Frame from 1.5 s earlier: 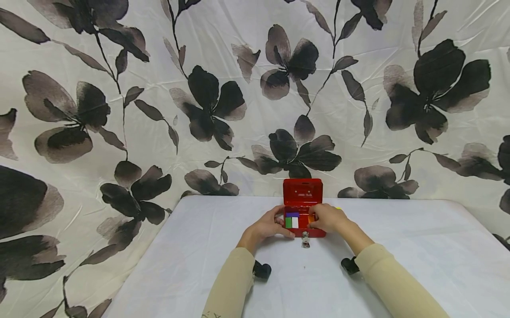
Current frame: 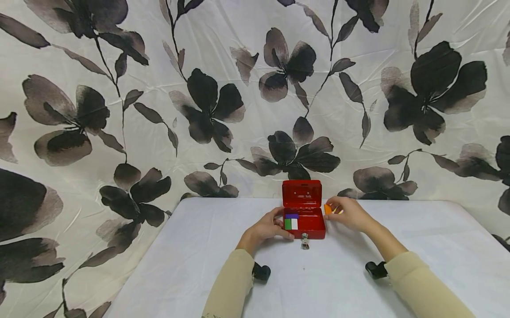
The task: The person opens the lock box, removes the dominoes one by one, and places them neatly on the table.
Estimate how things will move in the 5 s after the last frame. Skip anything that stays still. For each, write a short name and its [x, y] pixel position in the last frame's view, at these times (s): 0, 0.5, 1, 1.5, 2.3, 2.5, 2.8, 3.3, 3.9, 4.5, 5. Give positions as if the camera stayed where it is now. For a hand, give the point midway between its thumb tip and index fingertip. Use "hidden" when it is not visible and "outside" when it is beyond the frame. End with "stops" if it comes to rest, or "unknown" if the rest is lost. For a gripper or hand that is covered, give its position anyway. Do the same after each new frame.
orange domino: [328, 209] [337, 209] [344, 208] [348, 209] [347, 212] stops
right hand: [317, 211] [324, 210] [332, 210] [336, 211] [336, 213] [336, 214] [335, 213] [336, 214] [336, 213] [341, 214] [328, 214]

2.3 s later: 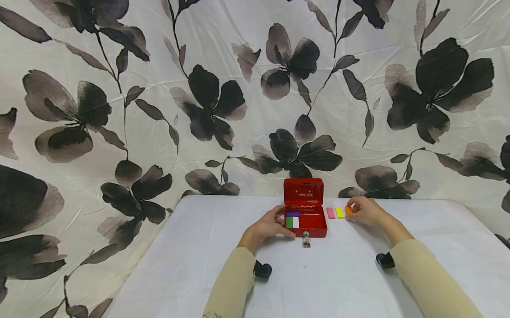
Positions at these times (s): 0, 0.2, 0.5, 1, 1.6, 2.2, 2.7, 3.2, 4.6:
right hand: [338, 212] [337, 212] [337, 212] [337, 213] [337, 212] [342, 213] [329, 213] [314, 213] [293, 218]

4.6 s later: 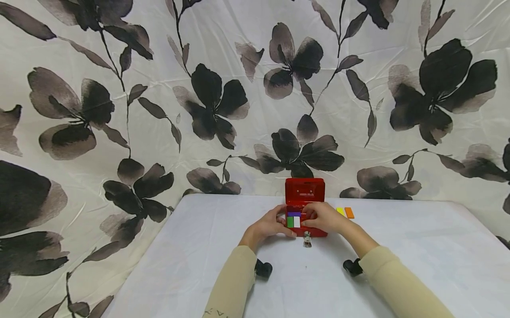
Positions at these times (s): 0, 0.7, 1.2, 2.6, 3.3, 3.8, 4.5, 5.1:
white domino: [296, 222] [296, 222] [297, 221] [297, 222] [298, 222] [297, 219] [298, 217] [304, 214]

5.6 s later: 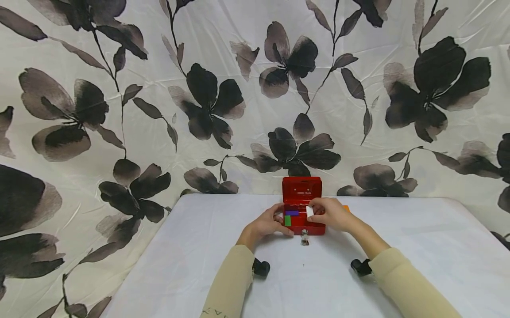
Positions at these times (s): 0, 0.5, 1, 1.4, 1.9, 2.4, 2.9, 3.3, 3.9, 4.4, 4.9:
white domino: [310, 212] [320, 212] [335, 212] [346, 210] [355, 209] stops
right hand: [300, 213] [311, 213] [325, 213] [335, 213] [344, 212] [348, 211] [345, 210] [345, 210] [344, 211] [347, 209] [352, 213]

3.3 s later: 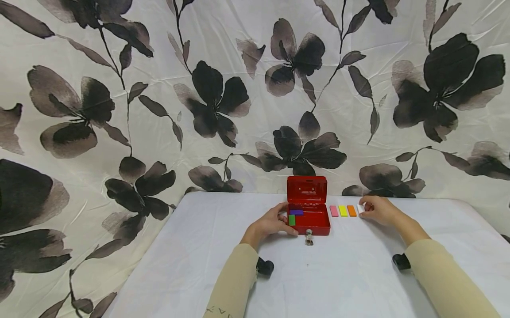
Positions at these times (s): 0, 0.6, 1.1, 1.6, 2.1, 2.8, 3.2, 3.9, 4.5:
right hand: [350, 210] [349, 211] [352, 209] [357, 213] [348, 215] [314, 216] [300, 215] [291, 216] [286, 218]

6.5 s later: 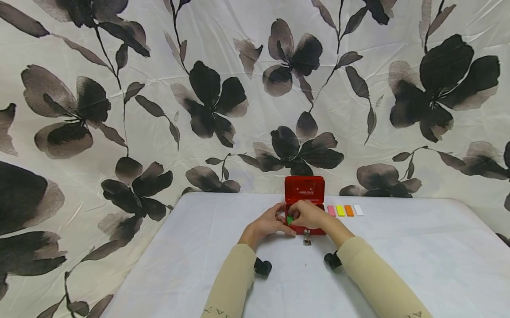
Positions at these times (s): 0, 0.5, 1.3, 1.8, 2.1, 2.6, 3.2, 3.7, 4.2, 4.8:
green domino: [290, 220] [292, 216] [303, 215] [310, 214] [316, 212] [326, 211] [346, 211] [363, 209] [374, 207] [371, 209]
right hand: [281, 220] [283, 216] [292, 215] [300, 214] [306, 215] [316, 213] [334, 214] [351, 211] [362, 209] [359, 209]

